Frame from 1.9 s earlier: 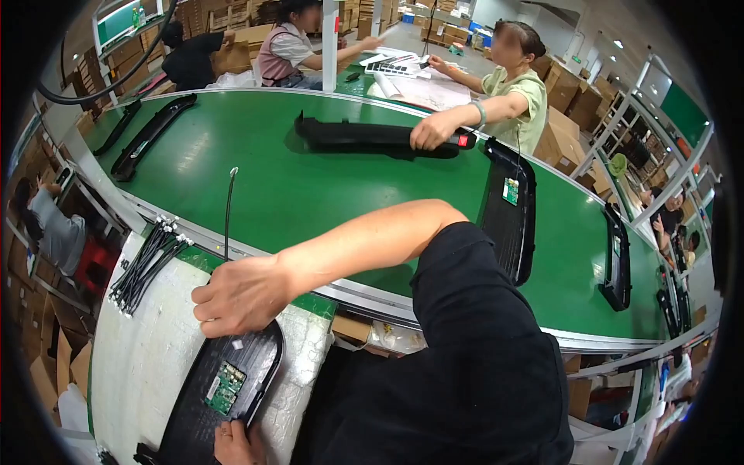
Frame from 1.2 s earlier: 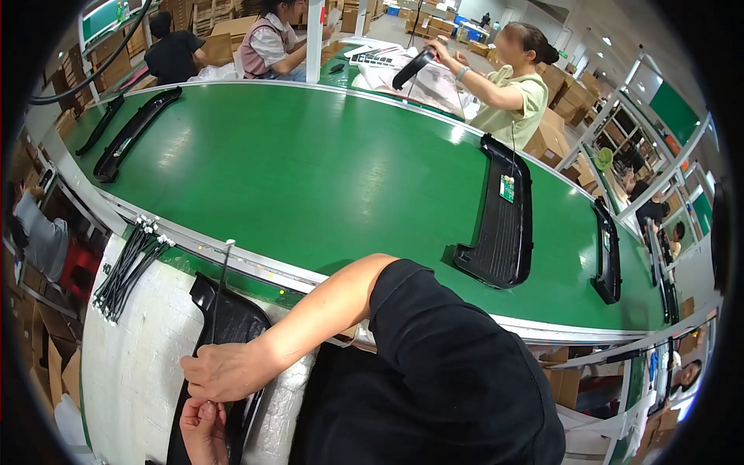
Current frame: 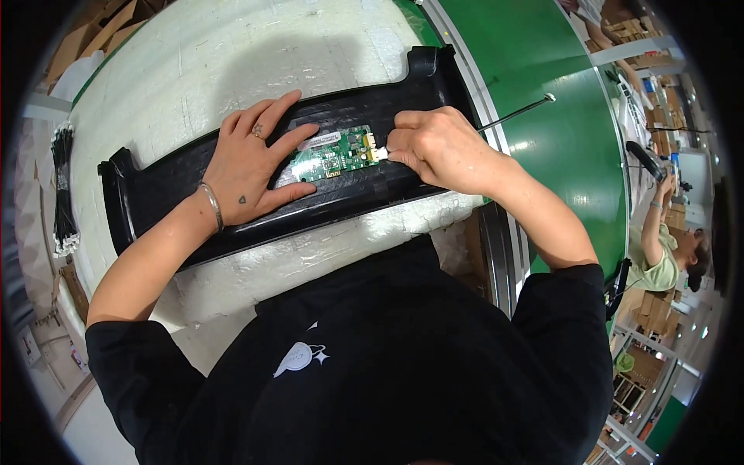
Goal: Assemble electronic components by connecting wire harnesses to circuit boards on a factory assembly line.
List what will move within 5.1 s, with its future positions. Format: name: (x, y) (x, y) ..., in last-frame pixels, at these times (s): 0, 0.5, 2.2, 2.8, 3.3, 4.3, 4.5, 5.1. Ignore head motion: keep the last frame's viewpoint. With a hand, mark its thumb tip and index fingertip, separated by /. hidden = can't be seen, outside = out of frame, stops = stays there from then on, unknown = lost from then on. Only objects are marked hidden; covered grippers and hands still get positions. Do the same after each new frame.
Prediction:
black plastic housing with circuit board: (291, 169) (296, 161) (573, 74) stops
black cable with white connectors: (479, 129) (485, 112) hidden (666, 180) stops
black cable with white connectors: hidden hidden outside (374, 42) (365, 35) (358, 39) (359, 22) (356, 27)
left hand: (308, 183)/(309, 127) (313, 175)/(317, 122) (352, 65)/(343, 34) (274, 14)/(287, 21) (264, 18)/(271, 22) (267, 26)/(271, 26) stops
right hand: (397, 153)/(403, 148) (414, 148)/(410, 144) outside (301, 29)/(301, 23) (294, 37)/(293, 29) (289, 37)/(294, 35) (287, 31)/(292, 27) (284, 38)/(288, 34)

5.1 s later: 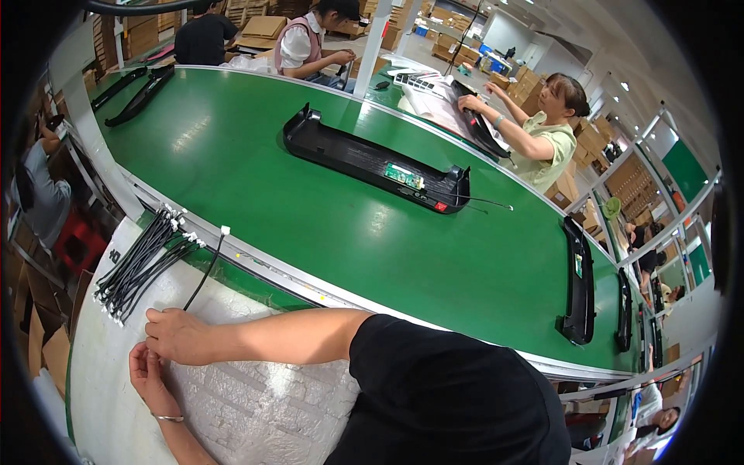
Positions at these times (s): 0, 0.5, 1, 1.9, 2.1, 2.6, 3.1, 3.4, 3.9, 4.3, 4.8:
black plastic housing with circuit board: (173, 122) (173, 122) (173, 122) (173, 122) (173, 122) (173, 122) (173, 122) (173, 122) (173, 122) (206, 125) (218, 121)
black cable with white connectors: (191, 300) (190, 312) (203, 316) (202, 315) (198, 311) (200, 313) (199, 309) (198, 311) (213, 280) (234, 284) (277, 292)
left hand: (144, 347)/(144, 342) (145, 348)/(145, 340) (148, 347)/(152, 341) (147, 345)/(152, 340) (146, 346)/(151, 341) (142, 346)/(147, 341) (145, 345)/(150, 340) (145, 345)/(150, 341) (151, 344)/(153, 338) (164, 339)/(165, 335) (162, 338)/(163, 334)
right hand: (162, 352)/(162, 346) (164, 357)/(163, 352) (169, 357)/(168, 351) (170, 352)/(168, 347) (168, 351)/(166, 347) (170, 356)/(167, 350) (167, 354)/(168, 350) (167, 356)/(171, 352) (167, 314)/(164, 310) (168, 164)/(178, 157) (190, 151)/(197, 140)

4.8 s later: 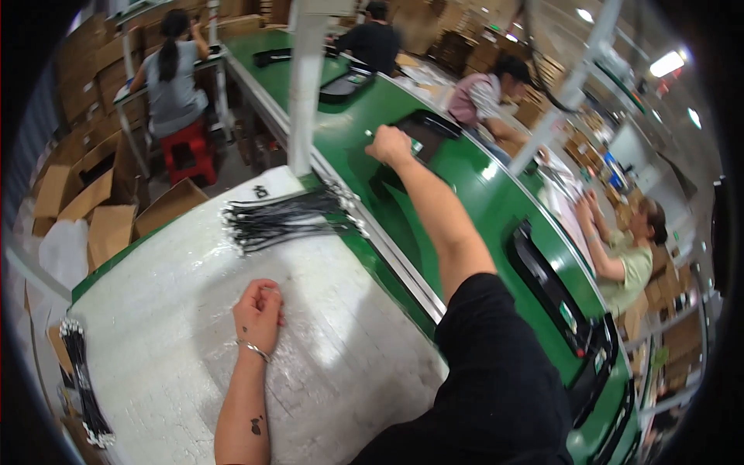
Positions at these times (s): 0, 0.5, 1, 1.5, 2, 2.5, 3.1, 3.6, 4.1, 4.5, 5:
black plastic housing with circuit board: (413, 139) (356, 366) outside (273, 441) (273, 441) (278, 433) (280, 433) (281, 433) (279, 420) (355, 248) (489, 217)
black cable with white connectors: (456, 298) (493, 308) (420, 279) (387, 313) (358, 320) (371, 295) (385, 290) (401, 286) (585, 294) stops
left hand: (275, 291)/(277, 287) (216, 443)/(211, 423) (340, 437)/(334, 425) (323, 393)/(328, 389) (311, 381)/(308, 377) (289, 409)/(271, 376) (284, 404)/(271, 376) (276, 398)/(275, 375) (276, 405)/(270, 381) (360, 408)/(370, 376) (313, 319)/(292, 289)
right hand: (372, 148)/(380, 143) (473, 396)/(497, 390) (372, 364)/(370, 356) (344, 379)/(344, 380) (331, 378)/(328, 377) (336, 368)/(332, 365) (340, 374)/(337, 369) (340, 375)/(342, 371) (349, 429)/(344, 424) (440, 303)/(450, 299) (443, 201)/(446, 187)

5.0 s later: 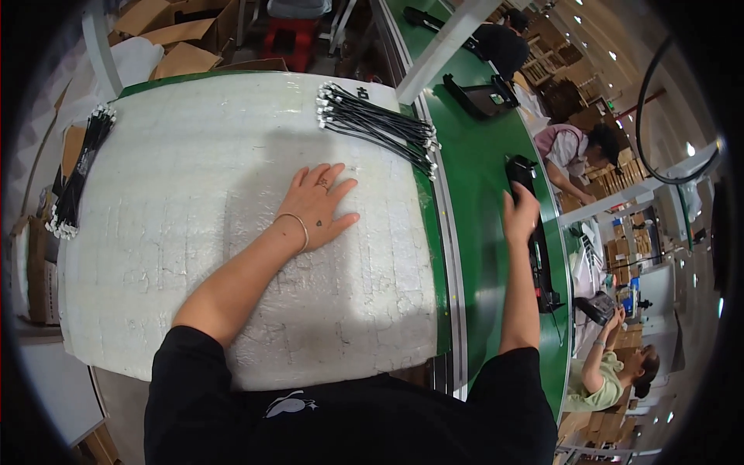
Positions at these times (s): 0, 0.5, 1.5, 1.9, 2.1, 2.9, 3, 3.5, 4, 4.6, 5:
black plastic housing with circuit board: (532, 232) (545, 263) stops
black cable with white connectors: hidden (376, 114) (363, 180) (353, 189) stops
left hand: (355, 214)/(351, 179) (350, 205)/(349, 178) (285, 146)/(286, 153) (286, 151)/(285, 158) (285, 148)/(287, 155) (289, 151)/(287, 164) (284, 149)/(284, 161) (290, 152)/(290, 158) (291, 151)/(289, 159) (284, 149)/(284, 160) (291, 158)/(288, 160)
right hand: (506, 195)/(515, 186) (356, 97)/(358, 94) (303, 165)/(311, 167) (300, 171)/(301, 171) stops

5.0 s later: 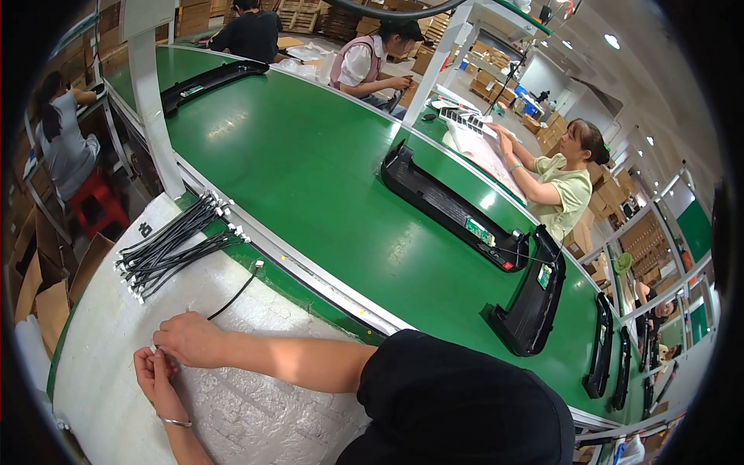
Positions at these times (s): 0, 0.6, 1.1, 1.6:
left hand: (154, 349)/(155, 351) (147, 353)/(135, 340) (144, 352)/(125, 330) (156, 349)/(145, 325)

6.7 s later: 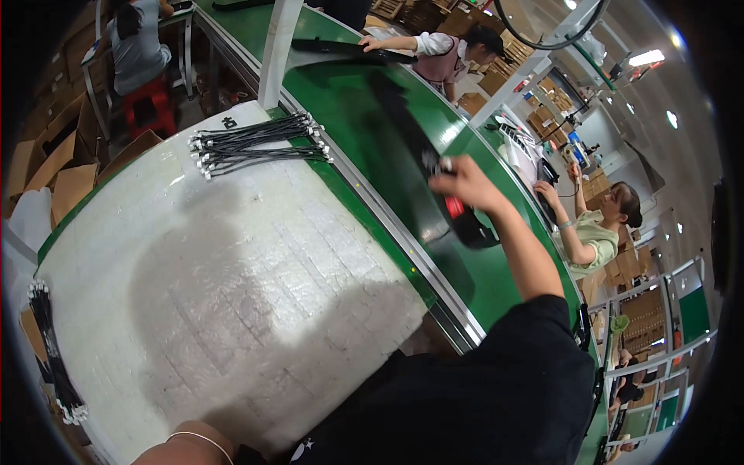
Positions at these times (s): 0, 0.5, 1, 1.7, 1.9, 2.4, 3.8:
black plastic housing with circuit board: (428, 163) (238, 319) (241, 325) (229, 341) (229, 341) (244, 334) (293, 254)
black cable with white connectors: (448, 192) (354, 256) (377, 244) (367, 250) (359, 255) (371, 246) (435, 239)
right hand: (435, 184)/(443, 184) (335, 321)/(326, 311) (337, 255)/(343, 240) (305, 270)/(303, 258) (313, 272)/(312, 265) (319, 283)/(320, 279) (371, 285)/(389, 275)

